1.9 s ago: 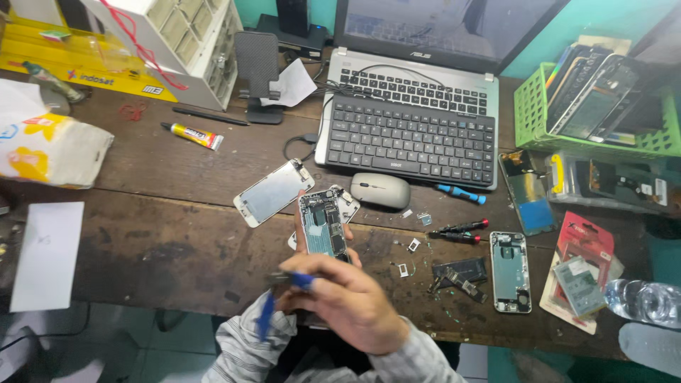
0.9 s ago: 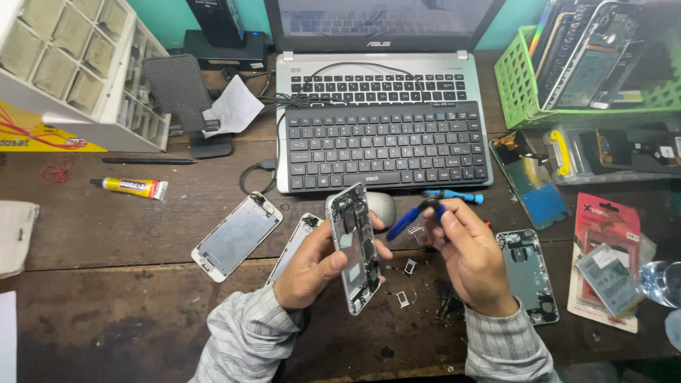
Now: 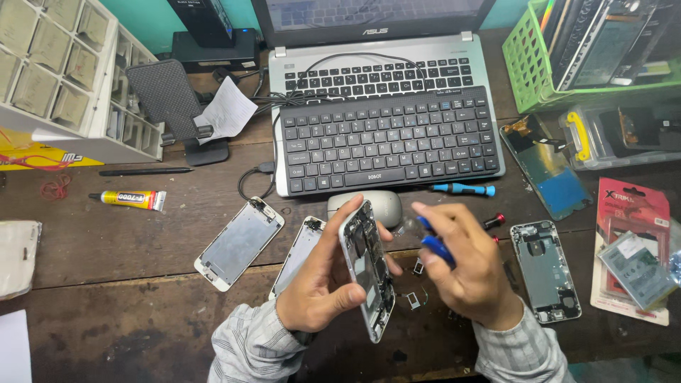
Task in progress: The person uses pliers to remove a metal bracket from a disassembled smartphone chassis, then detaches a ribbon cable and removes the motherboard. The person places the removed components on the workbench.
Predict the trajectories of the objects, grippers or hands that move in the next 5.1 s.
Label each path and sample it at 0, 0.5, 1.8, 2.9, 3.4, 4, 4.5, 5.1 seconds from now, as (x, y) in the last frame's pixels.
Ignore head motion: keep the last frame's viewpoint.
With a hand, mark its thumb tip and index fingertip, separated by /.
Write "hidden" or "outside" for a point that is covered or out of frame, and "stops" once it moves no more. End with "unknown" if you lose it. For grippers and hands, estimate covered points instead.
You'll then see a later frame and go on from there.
open silver smartphone chassis: (368, 270) (371, 280) (371, 284) (375, 280) (373, 289) (372, 294) stops
blue-handled cutting pliers: (434, 242) (420, 257) (417, 262) (410, 268) (410, 271) (417, 266) stops
left hand: (360, 294)/(360, 201) (364, 312)/(371, 221) (362, 317)/(371, 224) (371, 310)/(374, 219) (364, 316)/(372, 222) (357, 315)/(379, 225) (355, 316)/(379, 227) (354, 310)/(382, 226)
right hand: (426, 248)/(419, 205) (406, 267)/(417, 236) (403, 271)/(415, 238) (401, 272)/(403, 243) (399, 275)/(406, 251) (407, 272)/(415, 237) stops

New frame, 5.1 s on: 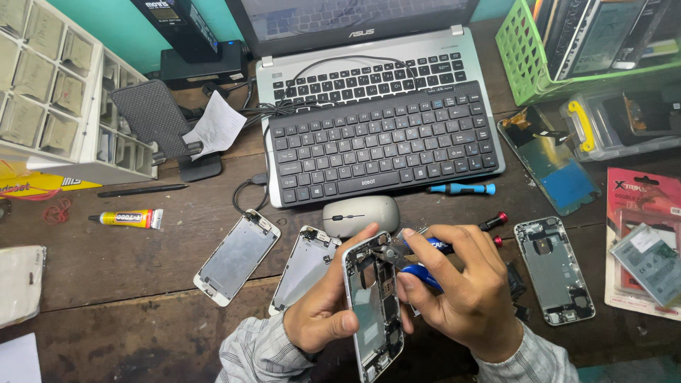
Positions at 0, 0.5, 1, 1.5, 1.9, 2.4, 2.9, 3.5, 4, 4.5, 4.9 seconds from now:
open silver smartphone chassis: (373, 306) (373, 310) (368, 306) (370, 306) (366, 300) (369, 297) (370, 297) (366, 302) (351, 305) (335, 301) (357, 299)
blue-handled cutting pliers: (415, 261) (416, 264) (418, 258) (419, 257) (418, 254) (416, 254) (417, 256) (418, 254) (422, 256) (424, 260) (431, 253)
left hand: (353, 322)/(373, 229) (353, 322)/(377, 228) (345, 321)/(369, 229) (347, 321)/(374, 231) (341, 300)/(372, 219) (348, 305)/(371, 223) (353, 309)/(372, 224) (350, 306)/(376, 226) (341, 294)/(383, 231) (336, 267)/(391, 247) (330, 287)/(366, 221)
right hand: (405, 274)/(407, 235) (402, 279)/(412, 244) (406, 272)/(409, 232) (408, 270)/(409, 229) (408, 265)/(412, 225) (401, 265)/(410, 228) (399, 269)/(409, 232) (405, 271)/(413, 231) (409, 271)/(416, 235) (411, 269)/(413, 239) (414, 263)/(420, 232)

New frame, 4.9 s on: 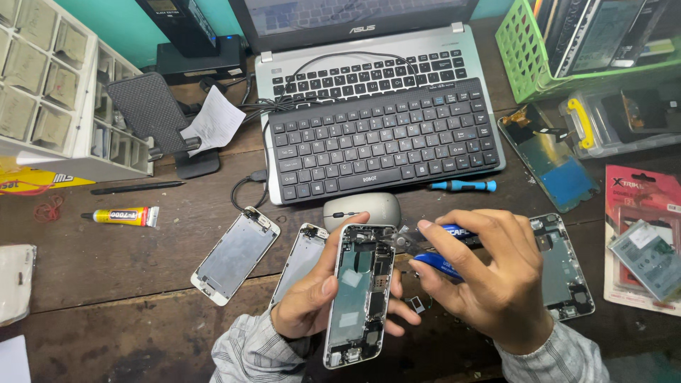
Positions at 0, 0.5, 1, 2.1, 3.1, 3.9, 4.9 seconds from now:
open silver smartphone chassis: (360, 296) (364, 296) (368, 295) (371, 297) (375, 293) (373, 299) (363, 300)
blue-handled cutting pliers: (435, 249) (428, 249) (422, 250) (431, 252) (422, 255) (423, 252) (427, 248)
left hand: (333, 283)/(368, 217) (338, 291)/(365, 223) (344, 295)/(365, 223) (350, 298)/(368, 227) (356, 302)/(369, 228) (351, 297)/(370, 228) (351, 286)/(378, 225)
right hand: (418, 259)/(423, 228) (411, 261)/(417, 229) (406, 258)/(412, 227) (416, 259)/(421, 228) (404, 262)/(412, 232) (412, 263)/(415, 233) (416, 261)/(418, 232)

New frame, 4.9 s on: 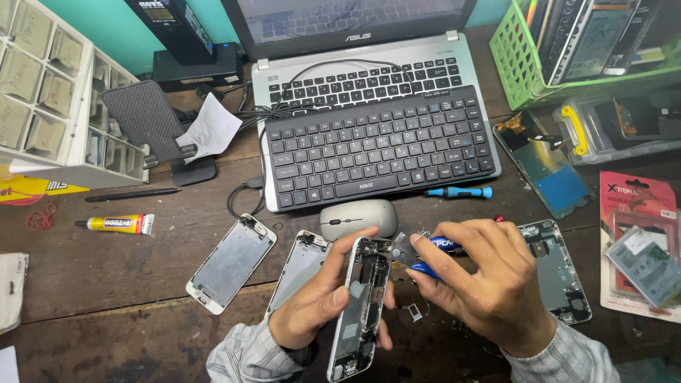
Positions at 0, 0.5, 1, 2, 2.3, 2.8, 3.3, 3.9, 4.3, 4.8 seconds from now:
open silver smartphone chassis: (360, 309) (350, 306) (370, 299) (377, 295) (377, 294) (379, 294) (379, 296) (374, 302) (368, 304) (365, 303)
blue-handled cutting pliers: (425, 256) (426, 260) (425, 263) (413, 269) (415, 267) (411, 268) (413, 268) (415, 263) (417, 261) (420, 259)
left hand: (348, 295)/(375, 233) (339, 279)/(376, 232) (353, 311)/(362, 240) (365, 315)/(362, 245) (366, 314)/(359, 245) (366, 315)/(362, 246) (366, 315)/(363, 246) (355, 304)/(366, 236) (347, 299)/(366, 233) (346, 293)/(367, 230)

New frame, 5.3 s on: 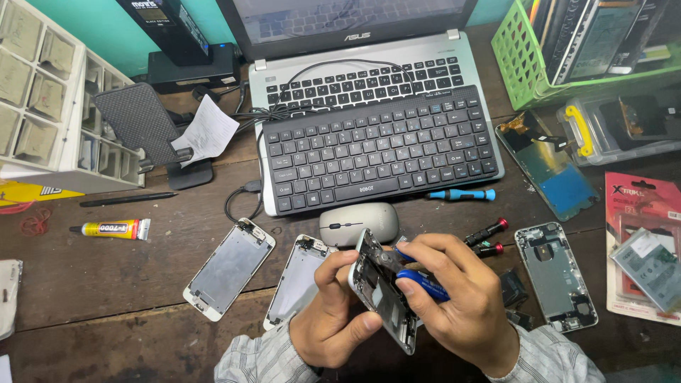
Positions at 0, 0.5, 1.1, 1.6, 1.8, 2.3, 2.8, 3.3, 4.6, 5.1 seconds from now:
open silver smartphone chassis: (382, 293) (383, 295) (383, 293) (383, 290) (382, 290) (381, 288) (383, 291) (384, 293) (383, 312) (377, 311)
left hand: (374, 320)/(357, 256) (374, 321)/(358, 257) (374, 320)/(357, 256) (374, 317)/(356, 255) (374, 318)/(355, 256) (373, 315)/(355, 255) (375, 318)/(356, 255) (374, 320)/(358, 256) (361, 319)/(362, 246) (355, 316)/(364, 245)

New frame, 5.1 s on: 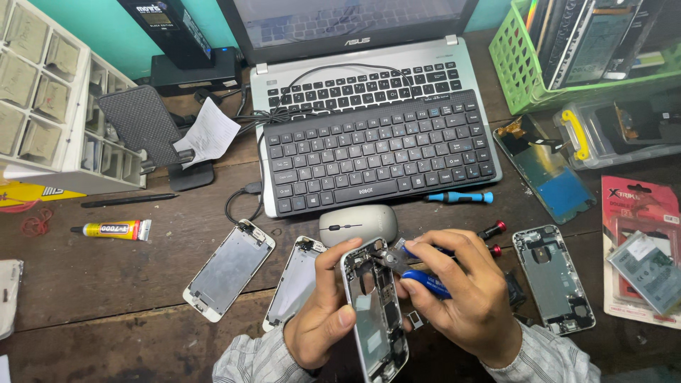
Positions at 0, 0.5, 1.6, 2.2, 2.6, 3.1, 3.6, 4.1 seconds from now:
open silver smartphone chassis: (375, 311) (383, 294) (383, 297) (385, 312) (379, 313) (385, 291) (386, 295) (382, 314)
left hand: (353, 316)/(362, 246) (373, 322)/(358, 256) (371, 325)/(358, 258) (364, 326)/(362, 252) (356, 319)/(362, 248) (376, 324)/(360, 263) (379, 324)/(361, 263) (359, 323)/(365, 251)
right hand: (406, 277)/(411, 245) (397, 283)/(399, 255) (400, 284)/(400, 257) (403, 286)/(406, 257) (404, 280)/(406, 251) (399, 286)/(401, 256) stops

